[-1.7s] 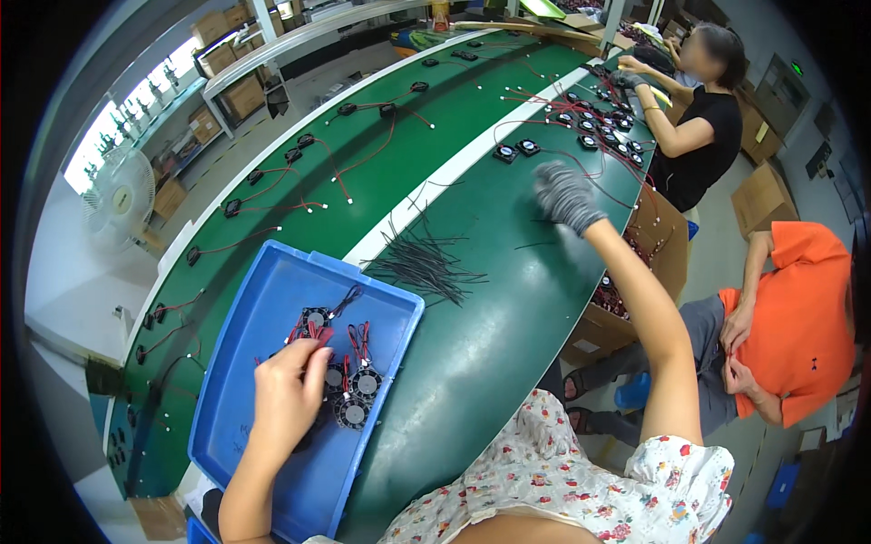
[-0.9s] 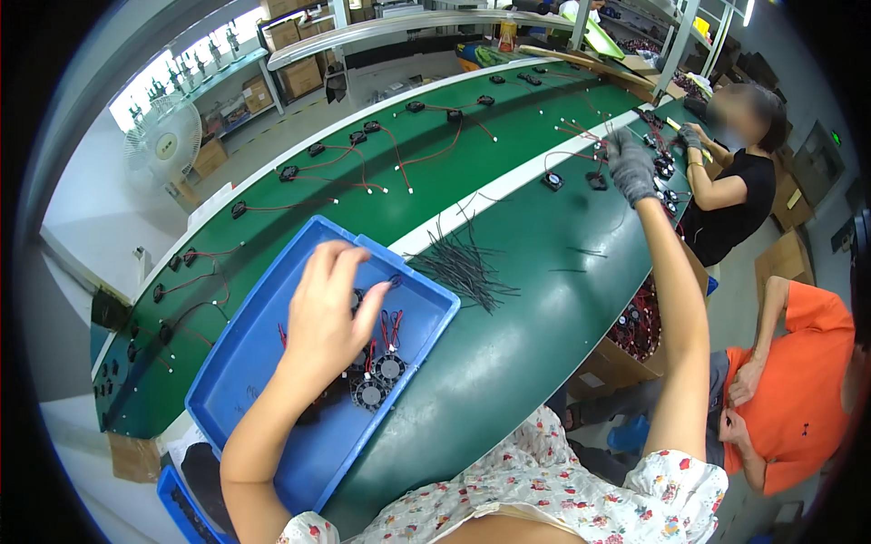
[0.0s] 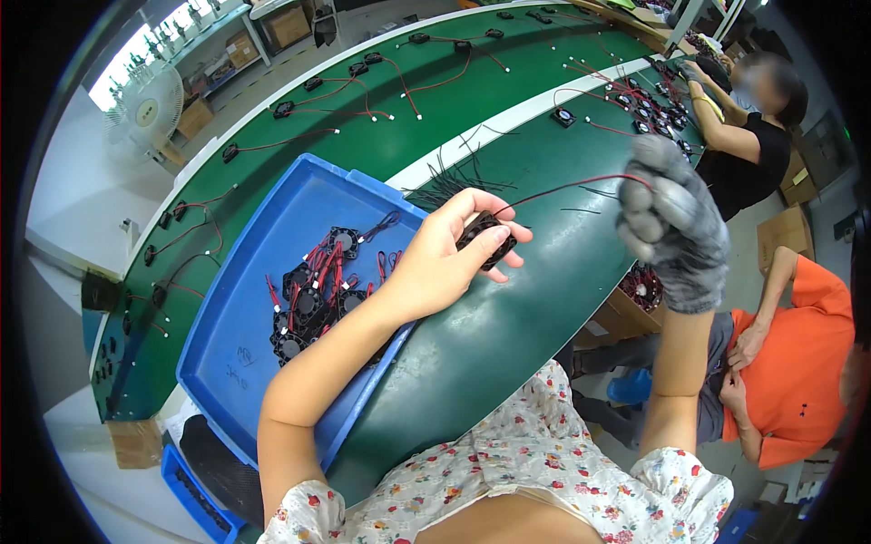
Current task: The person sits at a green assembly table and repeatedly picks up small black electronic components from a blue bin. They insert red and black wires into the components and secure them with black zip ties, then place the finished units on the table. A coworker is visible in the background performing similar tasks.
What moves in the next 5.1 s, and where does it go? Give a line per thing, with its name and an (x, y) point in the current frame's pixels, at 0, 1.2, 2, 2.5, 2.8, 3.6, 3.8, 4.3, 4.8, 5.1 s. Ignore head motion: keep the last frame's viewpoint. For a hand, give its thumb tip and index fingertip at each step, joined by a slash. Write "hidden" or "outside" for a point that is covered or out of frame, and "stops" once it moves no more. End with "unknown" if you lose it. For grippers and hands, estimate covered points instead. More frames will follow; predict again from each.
small black fan with red wire: (487, 239) (483, 292) (477, 310) (461, 313) (464, 327) (459, 336) (467, 340) (454, 362) (458, 362) (450, 366)
left hand: (506, 229)/(513, 215) (505, 275)/(519, 269) (497, 288)/(503, 304) (473, 274)/(491, 293) (479, 293)/(493, 311) (481, 333)/(475, 344) (481, 332)/(473, 332) (482, 326)/(482, 353) (485, 328)/(493, 352) (481, 334)/(504, 352)
right hand: (670, 195)/(633, 145) (518, 234)/(534, 210) (576, 192)/(589, 160) (487, 266)/(480, 254) (484, 282)/(478, 266) (544, 273)/(534, 265) (595, 259)/(585, 250) (517, 296)/(502, 270) (547, 274)/(526, 259) (529, 298)/(528, 276)

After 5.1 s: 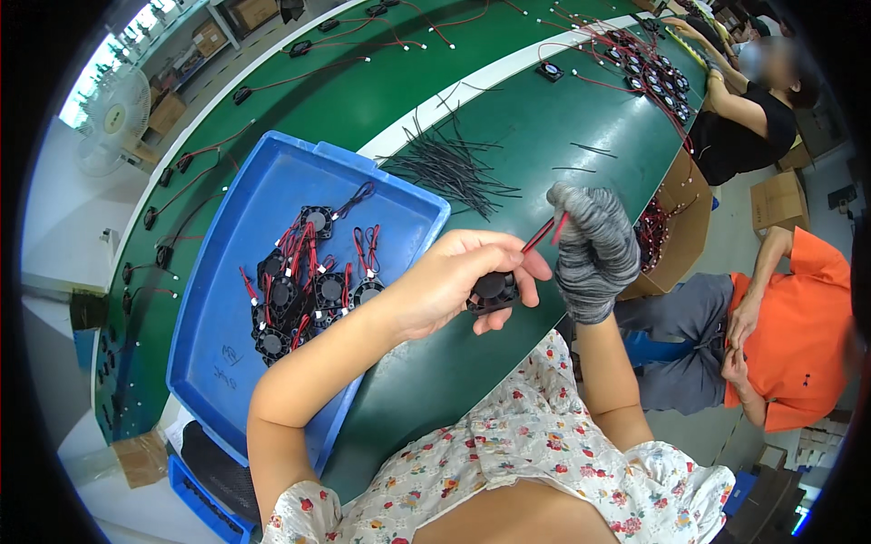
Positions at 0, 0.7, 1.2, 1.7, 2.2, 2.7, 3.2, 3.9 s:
small black fan with red wire: (493, 290) (491, 285) (486, 291) (468, 290) (468, 297) (470, 284) (477, 307) (469, 277)
left hand: (517, 255)/(539, 275) (508, 246)/(525, 277) (507, 252)/(517, 283) (486, 239)/(487, 281) (495, 247)/(489, 287) (497, 275)/(486, 283) (507, 288)/(492, 313) (488, 236)/(494, 267)
right hand: (561, 216)/(561, 190) (550, 235)/(529, 208) (545, 241)/(528, 217) (522, 250)/(501, 228) (522, 249)/(500, 226) (512, 236)/(508, 248) (517, 241)/(520, 254) (551, 183)/(546, 177)

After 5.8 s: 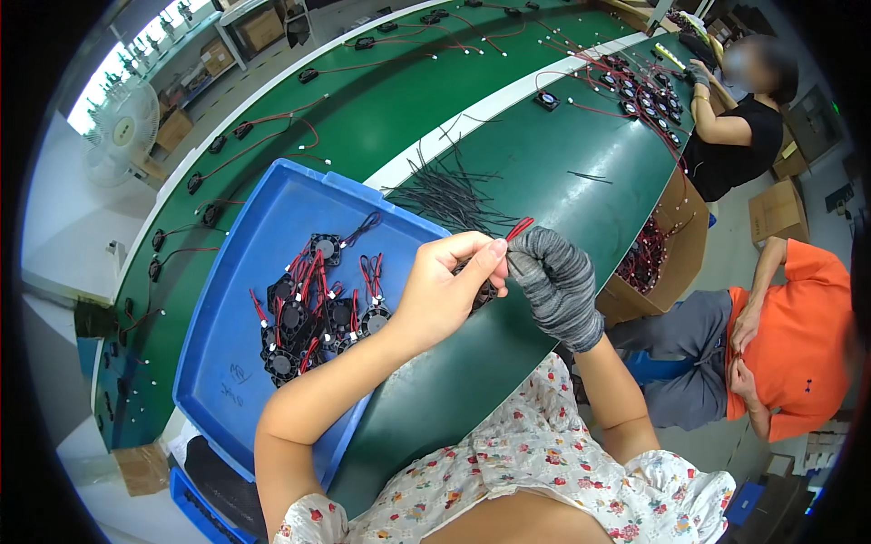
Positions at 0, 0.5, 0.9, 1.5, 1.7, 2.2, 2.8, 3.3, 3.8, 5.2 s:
small black fan with red wire: (479, 287) (472, 276) (463, 268) (470, 277) (464, 266) (471, 312) (475, 269) (467, 330) (485, 303) (344, 289)
thin black tie: (508, 253) (497, 243) (495, 240) (508, 250) (509, 251) (512, 255) (515, 260) (518, 257) (521, 255) hidden
left hand: (501, 246)/(505, 270) (495, 242)/(497, 246) (487, 235)/(489, 229) (499, 244)/(507, 238) (509, 263)/(510, 254) (501, 261)/(500, 268) (501, 253)/(500, 243) (506, 280)/(505, 287) (507, 255)/(504, 258) (357, 254)/(350, 232)
right hand: (513, 261)/(512, 250) (506, 252)/(508, 252) (513, 250)/(498, 249) (532, 237)/(506, 263) (532, 251)/(510, 277) (514, 287)/(517, 274) (529, 245)/(519, 260) (530, 302)/(518, 285) (522, 271)/(524, 256) (538, 101)/(559, 94)

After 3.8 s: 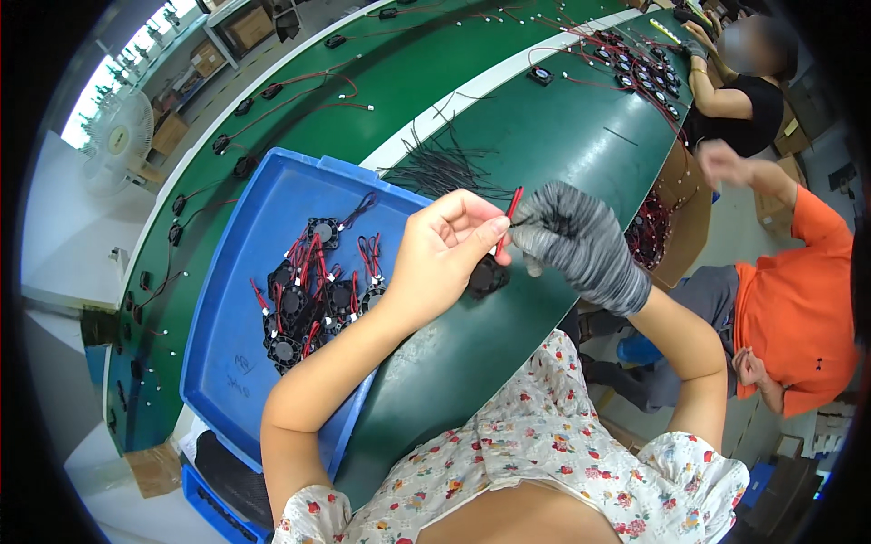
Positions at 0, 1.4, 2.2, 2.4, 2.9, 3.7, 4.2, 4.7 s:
small black fan with red wire: (486, 276) (344, 272) (335, 266) stops
small black fan with red wire: (539, 75) (545, 75) (545, 117) (556, 159) (490, 221) (479, 240) (488, 244) (481, 237)
left hand: (505, 225)/(503, 229) (355, 236)/(347, 214) (528, 151)/(518, 92) (518, 161)/(522, 117) (510, 223)/(512, 207) (500, 230)/(513, 220) (499, 234)/(519, 214) (506, 209)/(517, 217)
right hand: (521, 240)/(523, 225) (532, 78)/(552, 69) (508, 171)/(537, 100) (514, 217)/(528, 135) (552, 197)/(525, 160) (731, 80)/(714, 46) (550, 194)/(520, 161) (524, 220)/(497, 177)

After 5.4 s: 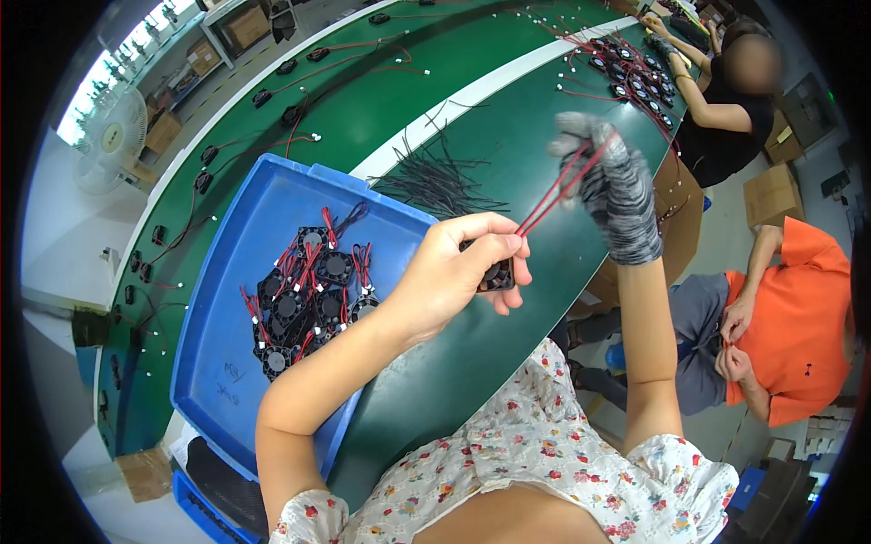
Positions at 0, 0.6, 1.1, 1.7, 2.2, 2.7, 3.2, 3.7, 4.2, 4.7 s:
small black fan with red wire: (491, 267) (492, 264) (499, 268) (505, 294) (509, 306) (503, 301) (499, 301) (490, 302) (497, 285) (494, 265)
left hand: (514, 235)/(520, 249) (511, 234)/(522, 245) (521, 243)/(529, 247) (531, 257)/(541, 265) (537, 278)/(547, 271) (535, 267)/(541, 274) (536, 259)/(542, 276) (538, 257)/(541, 280) (537, 257)/(536, 275) (525, 250)/(515, 267)
right hand: (597, 133)/(564, 123) (523, 215)/(510, 203) (552, 192)/(529, 181) (561, 230)/(538, 198) (562, 251)/(537, 226) (565, 257)/(534, 230) (566, 256)/(534, 232) (563, 257)/(532, 228) (541, 229)/(538, 236) (541, 215)/(532, 231)

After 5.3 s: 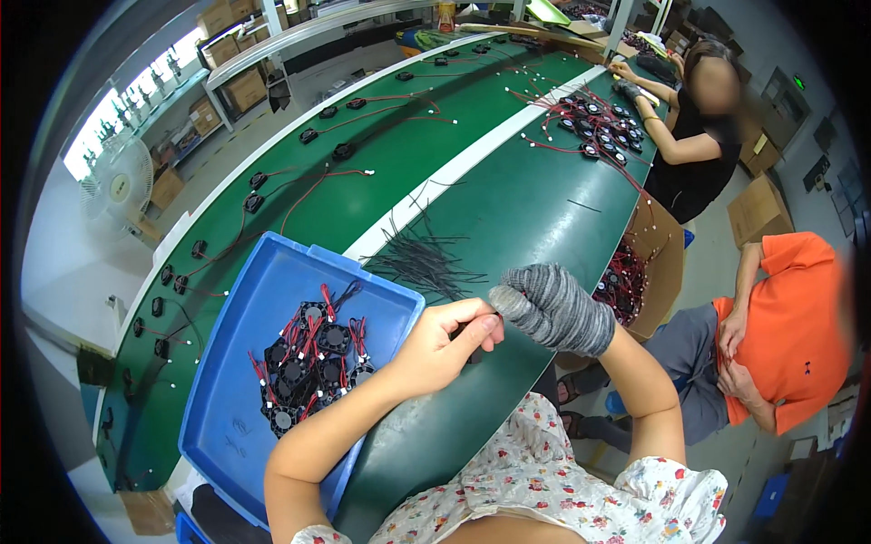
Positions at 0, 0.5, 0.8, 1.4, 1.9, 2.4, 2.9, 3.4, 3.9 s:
small black fan with red wire: (464, 337) (473, 330) (467, 331) (466, 334) (463, 342) (465, 355) (446, 353) (448, 338) (445, 327)
thin black tie: (584, 205) (584, 205) (584, 205) (589, 197) (462, 290) (459, 306) hidden hidden hidden
left hand: (493, 320)/(497, 336) (491, 306)/(498, 321) (486, 305)/(492, 320) (481, 301)/(490, 316) (478, 295)/(487, 321) (476, 301)/(494, 323) (473, 298)/(486, 321) (469, 292)/(482, 305) (473, 293)/(480, 298)
right hand: (500, 294)/(503, 306) (598, 209)/(603, 206) (598, 206)/(604, 202) (586, 197)/(587, 194) (499, 286)/(481, 283) (489, 293)/(485, 294) (484, 295)/(476, 291) (488, 284)/(482, 277) (494, 300)/(485, 288)

